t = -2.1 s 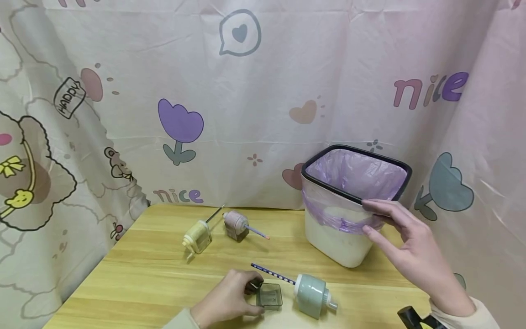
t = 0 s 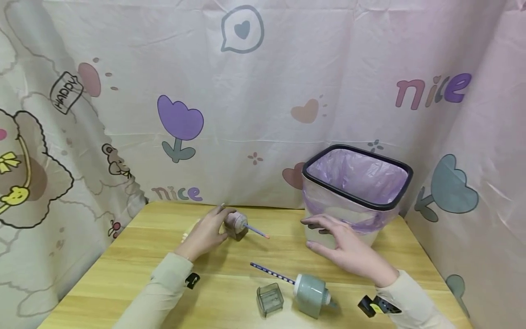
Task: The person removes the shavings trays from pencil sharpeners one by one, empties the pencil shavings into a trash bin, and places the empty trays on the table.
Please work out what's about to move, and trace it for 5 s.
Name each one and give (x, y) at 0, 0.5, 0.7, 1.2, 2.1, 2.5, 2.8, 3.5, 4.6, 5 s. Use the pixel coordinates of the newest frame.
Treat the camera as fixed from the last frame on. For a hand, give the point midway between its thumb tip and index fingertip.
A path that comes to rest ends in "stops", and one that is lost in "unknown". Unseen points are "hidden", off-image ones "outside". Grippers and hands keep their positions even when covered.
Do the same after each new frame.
lilac pencil sharpener with pencil: (237, 224) (238, 223) (239, 224) (240, 226) (239, 233) (239, 234) (239, 233) (243, 230) (256, 233) (265, 237)
smoky lilac transparent shavings tray: (238, 234) (239, 234) (239, 234) (241, 236) (242, 245) (244, 246) (245, 246) (251, 242) (265, 248) (273, 252)
left hand: (225, 224) (224, 223) (225, 222) (231, 223) (233, 235) (233, 236) (234, 234) (238, 231) (251, 235) (259, 238)
right hand: (300, 234) (297, 237) (298, 238) (299, 238) (300, 241) (300, 241) (301, 241) (299, 242) (295, 243) (293, 243)

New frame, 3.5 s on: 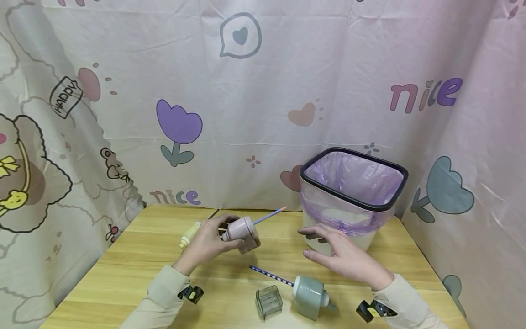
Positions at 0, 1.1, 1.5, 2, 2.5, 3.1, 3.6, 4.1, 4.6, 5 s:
lilac pencil sharpener with pencil: (242, 232) (255, 235) (263, 238) (271, 241) (275, 243) (275, 245) (274, 246) (270, 246) stops
smoky lilac transparent shavings tray: (249, 244) (263, 249) (271, 253) (279, 257) (282, 259) (283, 261) (283, 260) (287, 255) stops
left hand: (236, 233) (249, 237) (257, 240) (266, 244) (270, 246) (272, 248) (271, 248) (267, 248) stops
right hand: (297, 243) (294, 245) (291, 245) (289, 249) (285, 251) (283, 254) (282, 256) (282, 254) (285, 254) (286, 251)

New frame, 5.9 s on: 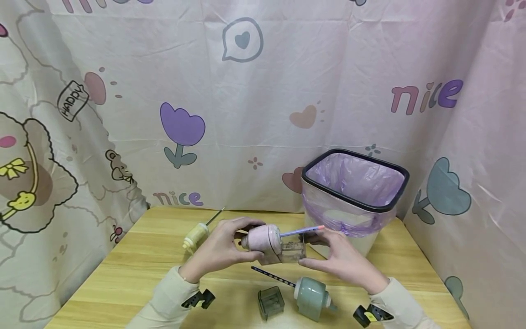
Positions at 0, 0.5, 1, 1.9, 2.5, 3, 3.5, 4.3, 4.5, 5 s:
lilac pencil sharpener with pencil: (264, 241) (261, 240) (256, 237) (244, 234) (241, 235) (241, 239) (240, 239) (243, 239) (246, 239) (248, 242)
smoky lilac transparent shavings tray: (293, 249) (292, 248) (294, 249) (298, 250) (304, 251) (309, 252) (315, 250) (321, 247) stops
left hand: (259, 243) (255, 241) (250, 237) (239, 233) (234, 237) (233, 239) (230, 240) (232, 239) (235, 239) (239, 233)

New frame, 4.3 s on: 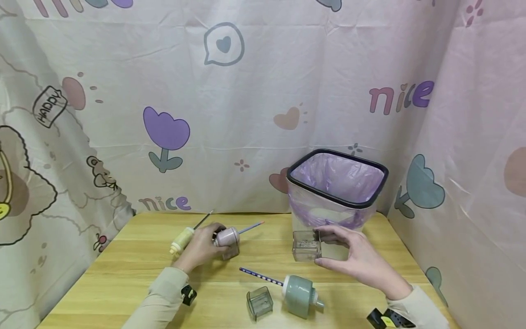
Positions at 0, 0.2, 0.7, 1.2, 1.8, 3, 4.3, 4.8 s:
smoky lilac transparent shavings tray: (306, 245) (307, 245) (308, 243) (318, 236) (335, 217) (364, 184) (355, 170) (354, 169)
left hand: (220, 242) (223, 242) (226, 235) (247, 214) (275, 198) (287, 181) (288, 177) (288, 177)
right hand: (311, 247) (312, 247) (312, 245) (323, 239) (344, 222) (374, 189) (359, 169) (356, 168)

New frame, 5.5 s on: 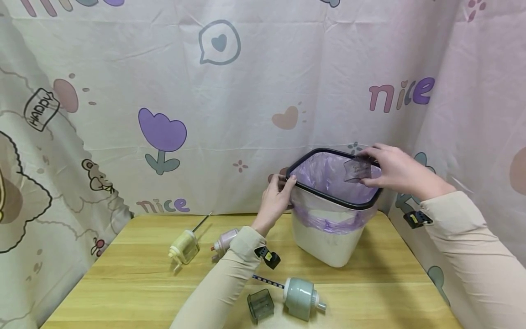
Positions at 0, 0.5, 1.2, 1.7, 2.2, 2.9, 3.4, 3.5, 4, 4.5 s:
smoky lilac transparent shavings tray: (358, 169) (359, 169) (358, 169) (355, 163) (351, 164) (355, 169) (354, 169) (351, 171) (340, 177) (332, 181)
left hand: (288, 178) (288, 178) (288, 178) (287, 178) (288, 179) (287, 179) (283, 183) (282, 184) (277, 190) (272, 195)
right hand: (357, 168) (358, 170) (355, 172) (352, 170) (350, 172) (355, 169) (353, 171) (351, 172) (339, 177) (332, 182)

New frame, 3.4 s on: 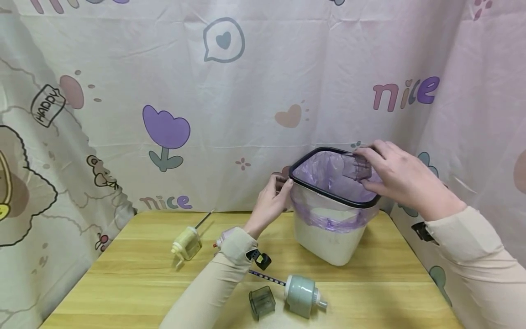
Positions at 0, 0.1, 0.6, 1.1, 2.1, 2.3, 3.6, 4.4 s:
smoky lilac transparent shavings tray: (357, 167) (354, 169) (343, 175) (335, 179) (321, 184) (316, 187) (287, 213) (279, 228)
left hand: (286, 181) (284, 182) (280, 188) (275, 193) (256, 202) (252, 203) (241, 215) (234, 219)
right hand: (356, 169) (354, 171) (342, 176) (335, 180) (322, 187) (318, 190) (288, 215) (278, 230)

